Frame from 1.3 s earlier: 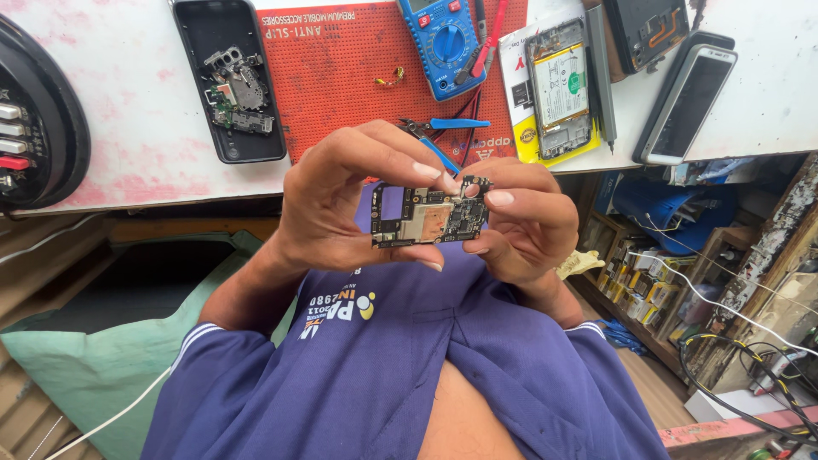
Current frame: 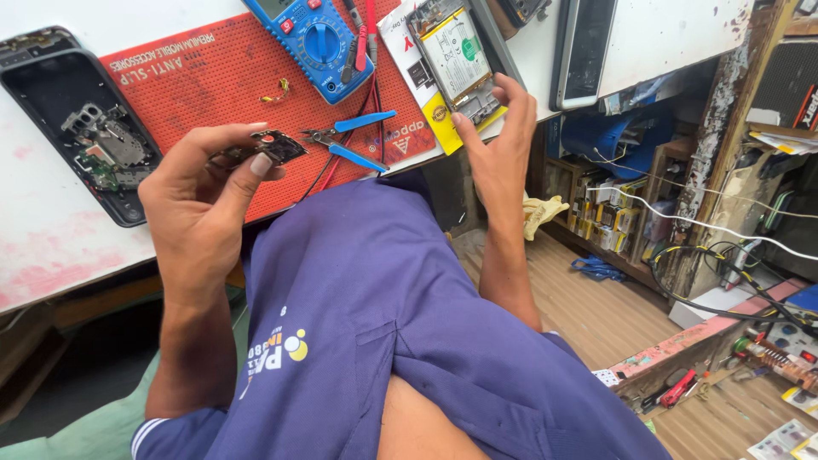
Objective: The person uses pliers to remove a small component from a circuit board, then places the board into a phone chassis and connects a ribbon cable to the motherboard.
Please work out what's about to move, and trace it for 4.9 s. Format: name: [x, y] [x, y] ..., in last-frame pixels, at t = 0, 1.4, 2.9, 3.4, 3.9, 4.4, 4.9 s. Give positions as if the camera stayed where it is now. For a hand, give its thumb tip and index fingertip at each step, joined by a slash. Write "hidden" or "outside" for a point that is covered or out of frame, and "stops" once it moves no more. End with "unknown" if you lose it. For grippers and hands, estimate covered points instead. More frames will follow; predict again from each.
phone motherboard: [262, 149] [396, 179] hidden hidden [306, 219] [391, 93] [424, 113]
phone chassis with battery: [458, 61] [465, 211] [462, 244] [453, 231] [420, 161] [409, 171] [407, 171]
left hand: [267, 158]/[259, 137] [390, 196]/[427, 201] [430, 270]/[431, 273] [432, 279]/[421, 258] [312, 176]/[323, 187] [359, 111]/[354, 93] [408, 110]/[415, 86]
right hand: [457, 118]/[499, 77] [534, 215]/[514, 101] [471, 328]/[543, 235] [484, 298]/[529, 196] [485, 99]/[411, 75] [457, 140]/[413, 82] [458, 136]/[420, 85]

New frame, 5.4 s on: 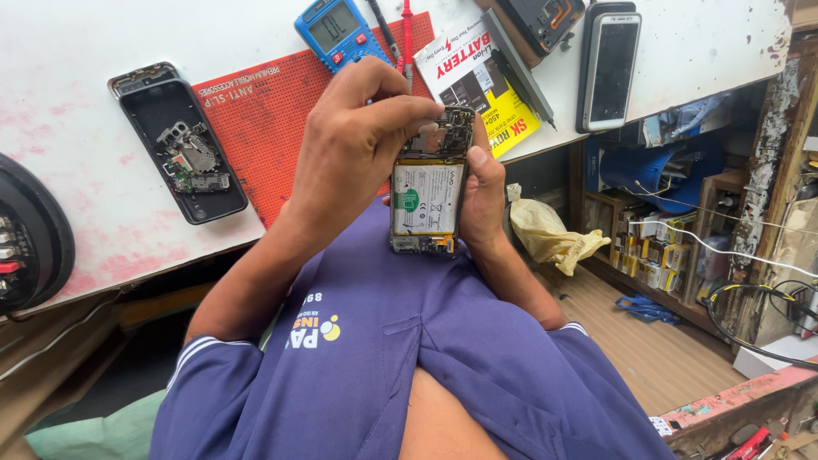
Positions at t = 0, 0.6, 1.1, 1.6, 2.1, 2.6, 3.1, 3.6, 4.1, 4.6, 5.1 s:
phone motherboard: [442, 132] [437, 134] [439, 138] [431, 135] [435, 136] [439, 139] [445, 145] [441, 146] [491, 96] [372, 157] [351, 227]
phone chassis with battery: [431, 183] [432, 181] [431, 184] [427, 182] [431, 183] [433, 184] [437, 187] [434, 191] [489, 150] [407, 194] [391, 249]
left hand: [425, 120]/[433, 105] [410, 129]/[424, 97] [412, 141]/[426, 107] [405, 149]/[417, 104] [410, 156]/[424, 107] [412, 157]/[428, 108] [416, 163]/[433, 114] [414, 163]/[430, 114] [426, 194]/[424, 162] [443, 246]/[414, 218] [432, 286]/[404, 267]
right hand: [477, 147]/[445, 109] [436, 164]/[449, 107] [423, 161]/[449, 112] [463, 161]/[453, 108] [454, 152]/[454, 112] [452, 153]/[453, 118] [473, 160]/[463, 124] [470, 160]/[459, 124] [518, 115]/[503, 86] [466, 209]/[431, 165] [462, 249]/[431, 227]

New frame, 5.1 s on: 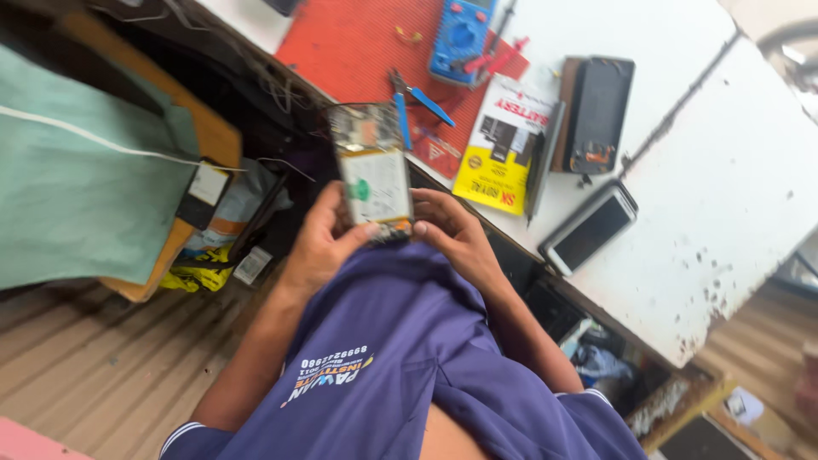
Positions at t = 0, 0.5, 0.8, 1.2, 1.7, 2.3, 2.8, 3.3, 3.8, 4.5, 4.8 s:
phone motherboard: [366, 126] [403, 90] [424, 76] [462, 76] [482, 88] [526, 108] [547, 115] [530, 101] [534, 106] [538, 112] [537, 112]
phone chassis with battery: [373, 172] [398, 139] [411, 124] [434, 116] [450, 126] [486, 140] [506, 144] [489, 135] [493, 142] stops
small green circuit board: outside outside outside hidden hidden hidden [465, 183] [460, 189] [467, 198] stops
left hand: [372, 226]/[368, 194] [379, 189]/[385, 153] [382, 180]/[392, 133] outside outside [379, 99]/[388, 90] [429, 191]/[447, 184] [429, 202]/[446, 195] [431, 211]/[449, 205] [432, 208]/[447, 200] [435, 204]/[451, 197]
right hand: [417, 226]/[412, 193] [399, 192]/[427, 132] [428, 160]/[426, 127] [433, 150]/[439, 124] [447, 158]/[454, 134] [469, 168]/[494, 140] [491, 175]/[511, 152] [479, 166]/[498, 144] [482, 173]/[500, 149] stops

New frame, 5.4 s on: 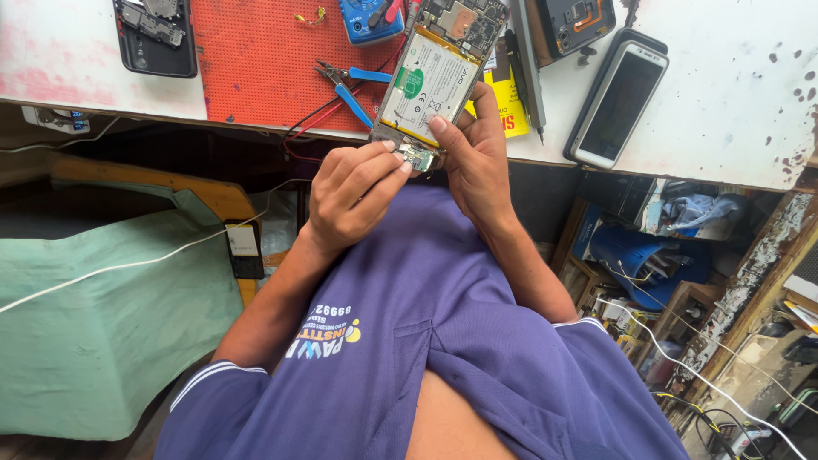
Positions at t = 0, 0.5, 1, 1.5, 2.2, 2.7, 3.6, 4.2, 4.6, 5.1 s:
phone motherboard: [461, 19] [464, 23] [466, 23] [470, 25] [472, 29] [485, 29] [461, 29] [471, 29] stops
left hand: [402, 172]/[406, 162] [398, 183]/[405, 176] [404, 180]/[414, 171] [408, 182]/[419, 168] [402, 181]/[424, 162] [401, 177]/[425, 157] [408, 169]/[415, 148] [410, 152]/[408, 141] [410, 155]/[407, 140] [403, 162]/[388, 113]
right hand: [441, 118]/[450, 84] [443, 118]/[453, 86] [444, 120]/[455, 83] [448, 120]/[460, 84] [449, 123]/[460, 89] [437, 147]/[462, 87] [439, 147]/[454, 81] [434, 150]/[458, 83] [426, 152]/[456, 86] [424, 151]/[454, 83]

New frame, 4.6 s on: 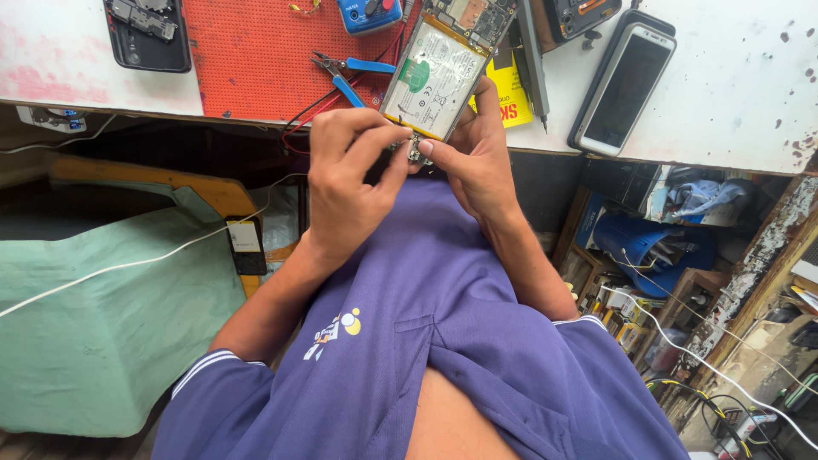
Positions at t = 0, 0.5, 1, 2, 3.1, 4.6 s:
phone motherboard: [470, 17] [466, 16] [461, 17] [460, 19] [461, 21] [449, 30]
phone chassis with battery: [441, 72] [438, 72] [437, 72] [437, 78] [440, 79] [432, 90]
small green circuit board: [415, 152] [413, 152] [413, 152] [421, 158] [425, 159] [432, 169]
left hand: [406, 147]/[403, 132] [399, 155]/[383, 104] [404, 153]/[384, 102] [417, 161]/[394, 82] [420, 165]/[398, 96] [416, 168]/[393, 99]
right hand: [423, 144]/[453, 75] [421, 143]/[452, 72] [419, 148]/[449, 76] [430, 147]/[453, 70] [434, 150]/[455, 73] [449, 166]/[465, 73]

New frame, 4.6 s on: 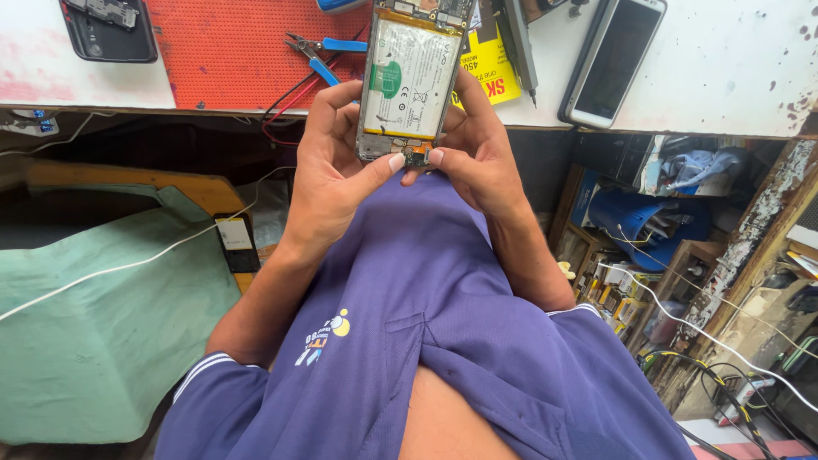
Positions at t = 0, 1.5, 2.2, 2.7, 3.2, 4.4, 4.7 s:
phone motherboard: [426, 9] [431, 24] [439, 24] [434, 27] [434, 27] [441, 30] [442, 29]
phone chassis with battery: [412, 74] [415, 81] [422, 83] [420, 87] [419, 90] stops
small green circuit board: [415, 158] [405, 159] [407, 161] [406, 165] [405, 167] stops
left hand: [399, 158]/[370, 86] [421, 156]/[365, 97] [423, 158]/[365, 102] [424, 162]/[363, 102] [425, 163]/[363, 110] stops
right hand: [434, 155]/[445, 55] [435, 165]/[452, 58] [433, 163]/[453, 61] [435, 169]/[456, 66] [435, 172]/[454, 66] [436, 174]/[459, 70] [438, 176]/[460, 73]

